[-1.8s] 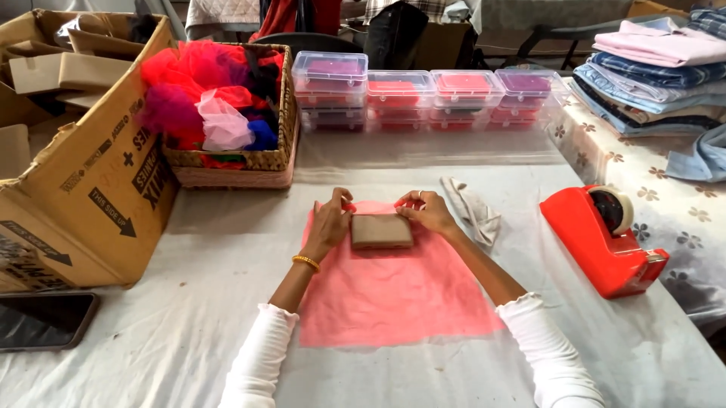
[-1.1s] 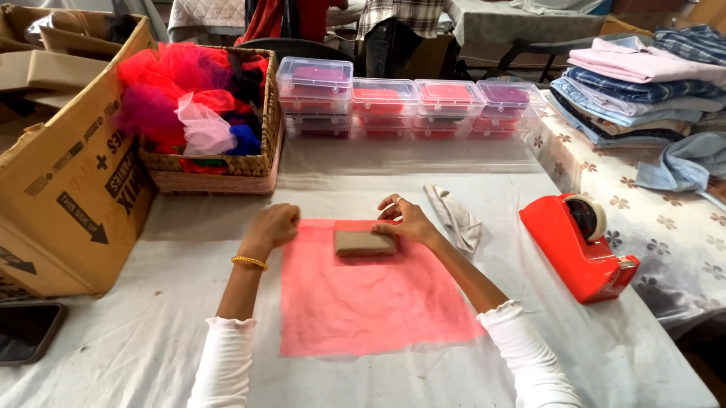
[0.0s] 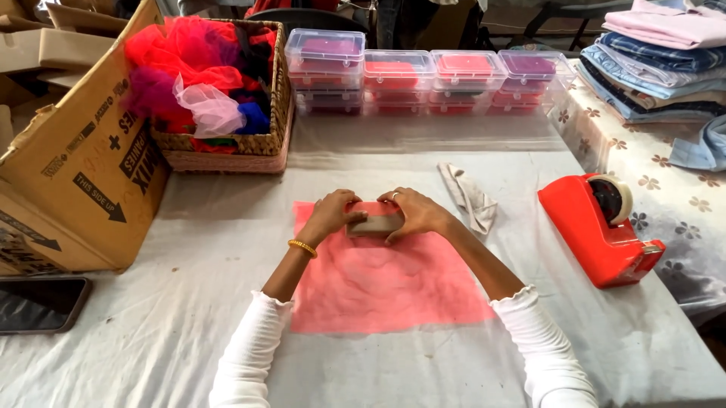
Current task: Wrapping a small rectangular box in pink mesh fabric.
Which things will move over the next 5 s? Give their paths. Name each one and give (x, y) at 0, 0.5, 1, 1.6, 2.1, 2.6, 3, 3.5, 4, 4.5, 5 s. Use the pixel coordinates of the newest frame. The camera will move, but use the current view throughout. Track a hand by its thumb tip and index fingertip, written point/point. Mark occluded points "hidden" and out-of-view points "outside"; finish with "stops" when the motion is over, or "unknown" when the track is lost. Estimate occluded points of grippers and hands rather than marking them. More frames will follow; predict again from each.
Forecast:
small brown cardboard box: (374, 224) (373, 215) (372, 211) (371, 204) (374, 208) (377, 213) (381, 215) (378, 218) stops
pink mesh fabric sheet: (383, 270) (384, 264) (382, 259) (378, 247) (367, 247) (363, 249) (374, 246) (375, 244) (373, 241) (374, 244) (378, 247)
left hand: (367, 215)/(359, 205) (365, 214)/(354, 198) (367, 217)/(359, 193) (352, 217)/(345, 192) (433, 286)/(430, 271) (448, 281)/(441, 273) (363, 240)/(364, 209) (348, 221)/(352, 221) (279, 215)/(279, 188) (362, 224)/(348, 194) (369, 249)/(359, 197)
right hand: (389, 247)/(381, 198) (383, 237)/(376, 184) (389, 213)/(390, 190) (390, 211)/(391, 188) (390, 213)/(396, 192) (394, 217)/(396, 197) (402, 220)/(400, 204) (422, 208)/(406, 198) (473, 179)/(469, 158) (395, 230)/(389, 194) (400, 242)/(393, 201)

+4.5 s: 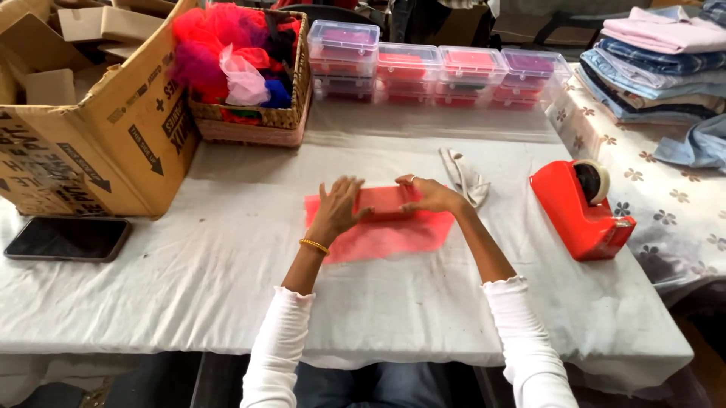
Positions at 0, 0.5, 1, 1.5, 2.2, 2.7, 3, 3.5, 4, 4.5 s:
small brown cardboard box: (382, 203) (386, 204) (388, 196) (389, 195) (389, 212) (390, 222) (393, 223) (394, 221) (393, 226) (399, 225)
pink mesh fabric sheet: (380, 223) (384, 226) (384, 217) (388, 209) (379, 217) (387, 224) (391, 224) (394, 220) stops
left hand: (370, 203)/(359, 174) (375, 226)/(369, 178) (373, 216)/(373, 181) (373, 210)/(373, 175) (317, 194)/(323, 178) (357, 183)/(356, 174) (379, 217)/(362, 207) (353, 219)/(343, 215) (373, 203)/(366, 195) (393, 201)/(383, 192)
right hand: (400, 210)/(397, 178) (404, 221)/(400, 184) (402, 218)/(403, 182) (398, 192)/(400, 178) (404, 227)/(402, 205) (404, 236)/(399, 199) (421, 238)/(413, 202) (436, 220)/(441, 215) (405, 224)/(411, 216) (403, 220)/(394, 205)

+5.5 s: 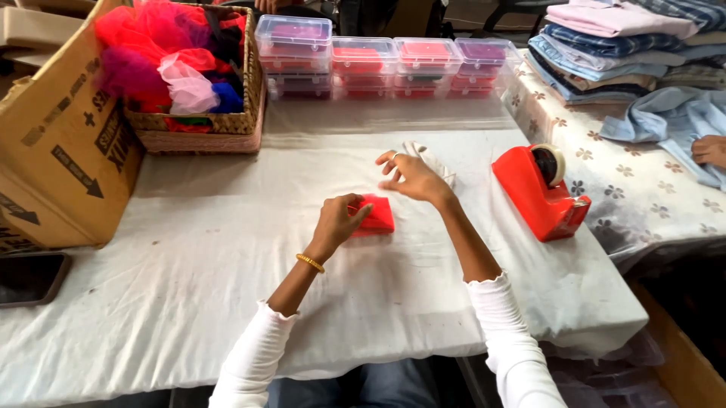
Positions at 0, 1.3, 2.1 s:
small brown cardboard box: (369, 215) (371, 207) (331, 163)
pink mesh fabric sheet: (369, 215) (371, 207) (331, 163)
left hand: (370, 206)/(362, 199) (347, 236)/(356, 191) (253, 170)/(256, 165)
right hand: (377, 193)/(373, 166) (387, 231)/(371, 205) (344, 164)/(341, 168)

